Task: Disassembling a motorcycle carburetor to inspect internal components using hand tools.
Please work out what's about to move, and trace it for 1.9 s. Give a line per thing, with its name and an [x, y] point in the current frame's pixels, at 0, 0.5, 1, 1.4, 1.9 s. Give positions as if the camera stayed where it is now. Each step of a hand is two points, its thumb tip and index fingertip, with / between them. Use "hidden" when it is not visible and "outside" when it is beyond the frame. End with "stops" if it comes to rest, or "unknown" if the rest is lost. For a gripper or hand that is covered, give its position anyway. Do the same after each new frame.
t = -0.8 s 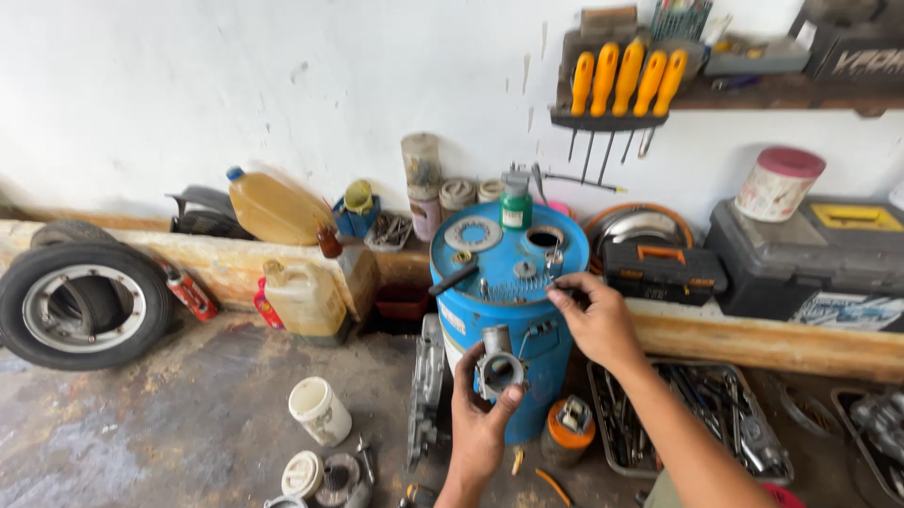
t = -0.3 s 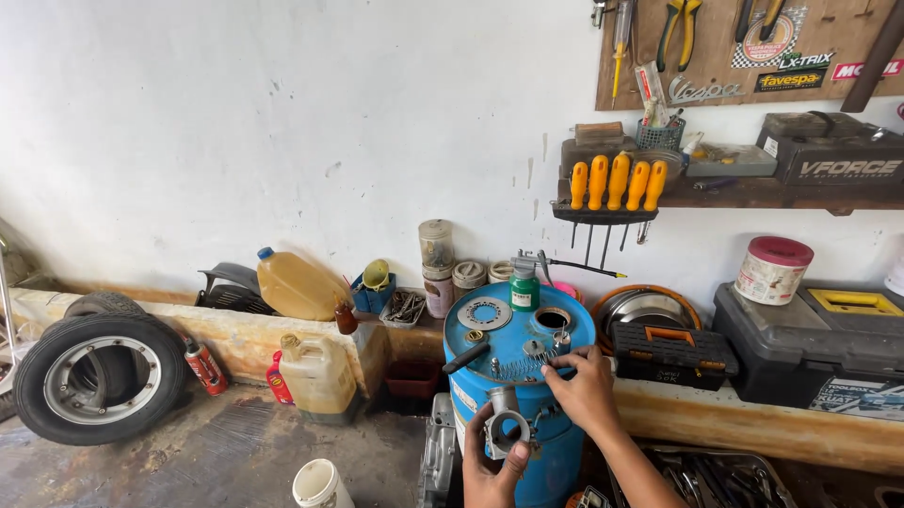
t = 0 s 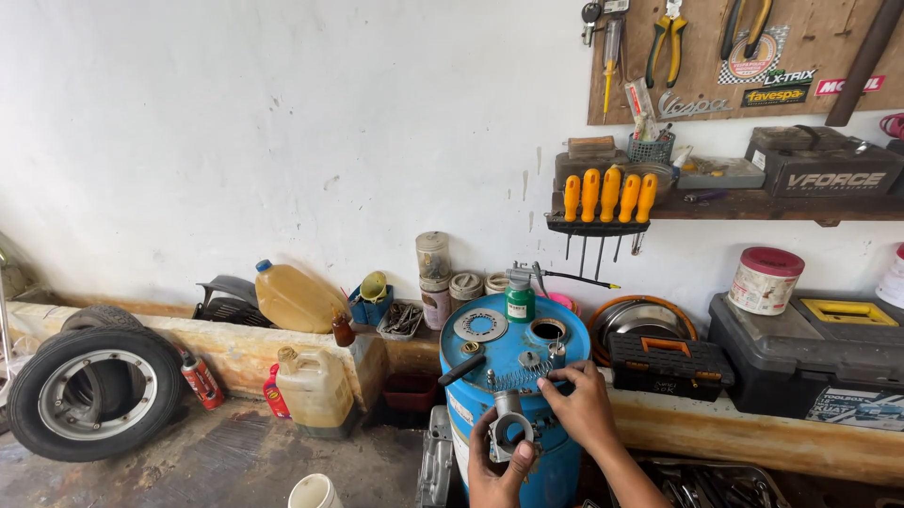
metal carburetor body: [511, 429] [506, 435] [504, 432] [507, 420] [470, 472]
small black-handled screwdriver: [561, 385] [568, 436] [553, 430] [549, 442] [543, 457]
left hand: [525, 440]/[497, 411] [523, 445]/[479, 399] [505, 425]/[478, 410] [477, 401]/[496, 383] [433, 452]/[463, 447]
right hand: [542, 385]/[551, 383] [554, 439]/[546, 435] [535, 473]/[536, 420] [527, 453]/[534, 421] [526, 457]/[518, 447]

